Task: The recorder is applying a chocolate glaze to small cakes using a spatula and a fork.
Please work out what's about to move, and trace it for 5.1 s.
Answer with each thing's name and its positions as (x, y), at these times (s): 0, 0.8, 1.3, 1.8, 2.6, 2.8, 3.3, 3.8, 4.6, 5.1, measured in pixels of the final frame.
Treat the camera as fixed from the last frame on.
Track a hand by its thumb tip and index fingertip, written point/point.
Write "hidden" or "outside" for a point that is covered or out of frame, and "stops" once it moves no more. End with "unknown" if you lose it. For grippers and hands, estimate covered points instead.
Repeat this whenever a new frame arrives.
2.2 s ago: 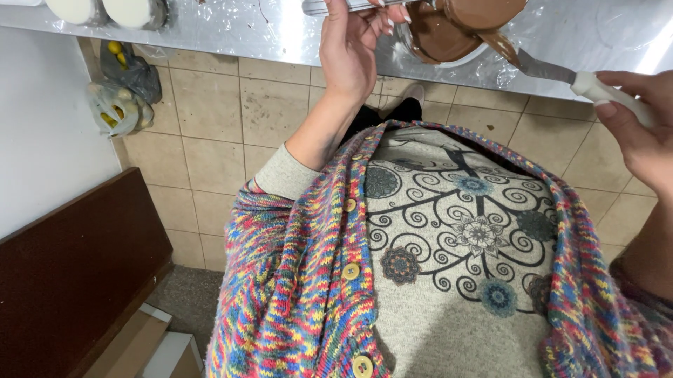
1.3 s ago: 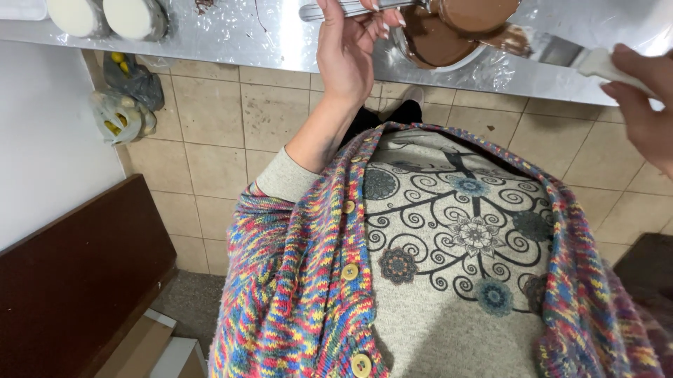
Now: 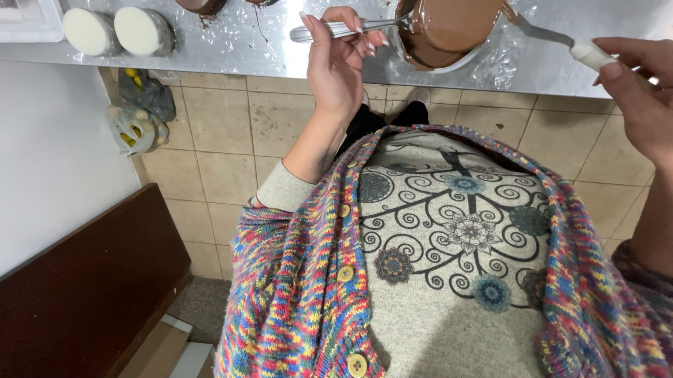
metal fork: (370, 24) (360, 26) (361, 21) (362, 18) (360, 16) (359, 14) (360, 20) (368, 32) (359, 30) (360, 24)
white-handled offset spatula: (563, 40) (541, 47) hidden hidden (509, 87) (516, 91) (545, 80) (562, 57) (572, 67) (537, 63)
small round chocolate-glazed cake: (459, 18) (448, 18) (448, 13) (450, 10) (446, 6) (445, 6) (446, 10) (454, 23) (444, 23) (448, 15)
left hand: (302, 22)/(351, 28) (291, 25)/(339, 29) (292, 21)/(339, 24) (292, 19)/(340, 22) (289, 20)/(339, 20) (287, 22)/(338, 20) (288, 24)/(337, 23) (298, 29)/(346, 33) (288, 29)/(338, 32) (291, 26)/(340, 28)
right hand: (600, 66)/(600, 50) (595, 51)/(581, 55) unknown

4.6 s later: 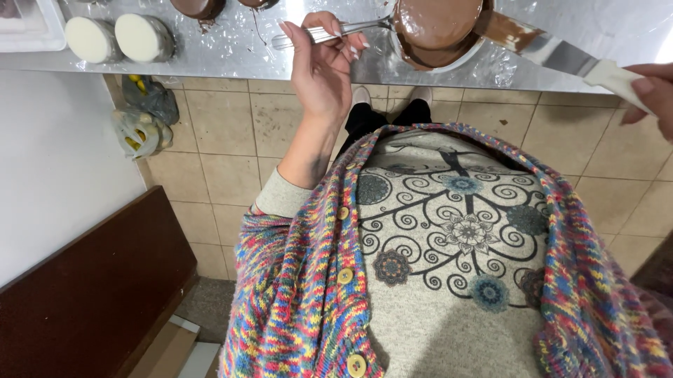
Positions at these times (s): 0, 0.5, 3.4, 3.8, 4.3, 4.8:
metal fork: (352, 27) (353, 21) (257, 83) (273, 76) (283, 79) (283, 86)
white-handled offset spatula: (573, 60) (535, 56) (470, 77) (384, 88) (370, 87) (371, 87)
small round chocolate-glazed cake: (439, 18) (439, 11) (270, 56) (287, 47) stops
left hand: (281, 28)/(331, 30) (283, 25)/(333, 26) (216, 107)/(246, 91) (236, 94)/(269, 78) (249, 99)/(279, 83) (251, 109)/(280, 90)
right hand: (637, 80)/(625, 71) (578, 88)/(576, 59) (531, 110)/(522, 89) (437, 116)/(421, 87) (414, 114)/(402, 87) (417, 113)/(403, 86)

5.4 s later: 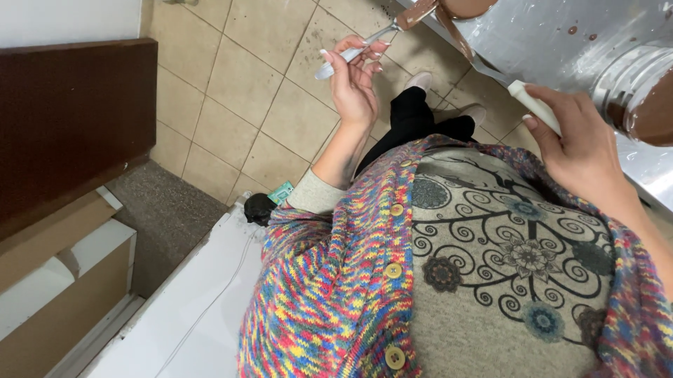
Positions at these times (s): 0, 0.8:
metal fork: (375, 37) outside
white-handled offset spatula: (500, 77) (608, 89)
left hand: (323, 53)/(361, 44) outside
right hand: (529, 122)/(535, 94) (625, 161)/(652, 130)

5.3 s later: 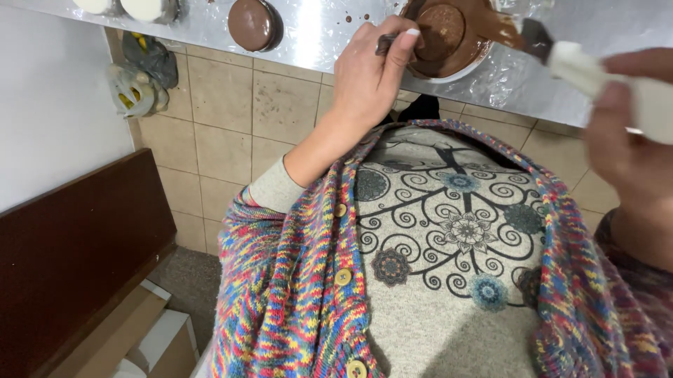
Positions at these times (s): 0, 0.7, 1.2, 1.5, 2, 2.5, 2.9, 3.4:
metal fork: (397, 34) (405, 35) (398, 36) (401, 49) (403, 45) (441, 12) (411, 12) (402, 18)
white-handled offset spatula: (542, 44) (521, 36) (506, 42) (496, 39) (473, 44) (505, 26) (502, 23) (499, 26)
left hand: (411, 35)/(414, 34) (423, 34)/(419, 29) (405, 23)/(410, 29) (421, 44)/(414, 35) (422, 40)/(414, 33) (444, 19)/(432, 3) outside/(402, 13) (396, 3)/(407, 21)
right hand: (607, 86)/(612, 63) (593, 57)/(592, 38) (556, 70)/(570, 49) (531, 79)/(532, 66) (503, 77)/(509, 64) (530, 51)/(531, 51) (526, 48)/(530, 39) (529, 52)/(532, 46)

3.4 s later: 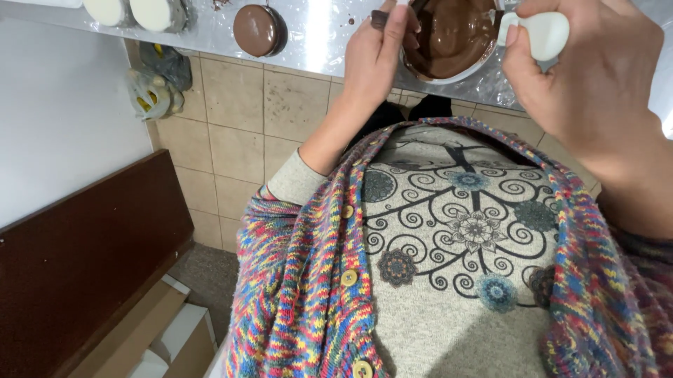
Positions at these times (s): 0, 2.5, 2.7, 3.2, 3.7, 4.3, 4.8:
metal fork: (405, 18) (377, 23) (370, 20) (373, 18) stops
white-handled offset spatula: (503, 23) (578, 32) (555, 52) (533, 60) (541, 53) (603, 72) (582, 45)
small round chocolate-glazed cake: (450, 31) (466, 15) (459, 10) (461, 14) stops
left hand: (397, 4)/(410, 20) (308, 25)/(355, 27) (301, 26)/(346, 25) (304, 21)/(348, 22) (307, 20)/(352, 22) stops
right hand: (535, 48)/(537, 42) (663, 85)/(663, 51) (618, 112)/(622, 91) (561, 101)/(615, 73) (563, 83)/(574, 43) (637, 107)/(658, 71) (628, 72)/(627, 65)

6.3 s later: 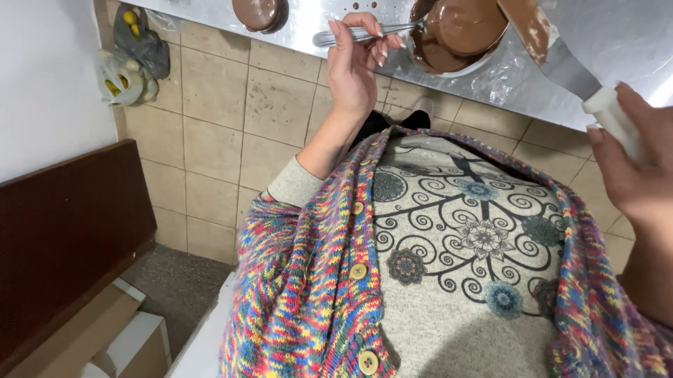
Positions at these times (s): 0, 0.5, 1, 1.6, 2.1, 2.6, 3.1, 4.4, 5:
metal fork: (385, 29) (389, 28) (390, 29) (383, 25) (384, 19) (379, 20) stops
white-handled offset spatula: (573, 76) (560, 62) (528, 74) (513, 102) (526, 68) (564, 75) (600, 83) (582, 85) (535, 55)
small round chocolate-glazed cake: (469, 22) (471, 22) (475, 21) (468, 18) (467, 15) (464, 14) (459, 18) stops
left hand: (330, 24)/(373, 31) (332, 27)/(376, 34) (332, 25)/(376, 33) (327, 21)/(371, 27) (322, 18)/(367, 23) (316, 17)/(361, 23) (314, 22)/(358, 27) stops
right hand: (595, 129)/(626, 97) (582, 113)/(604, 79) (553, 118)/(572, 85) (544, 136)/(548, 103) (563, 103)/(567, 76) unknown

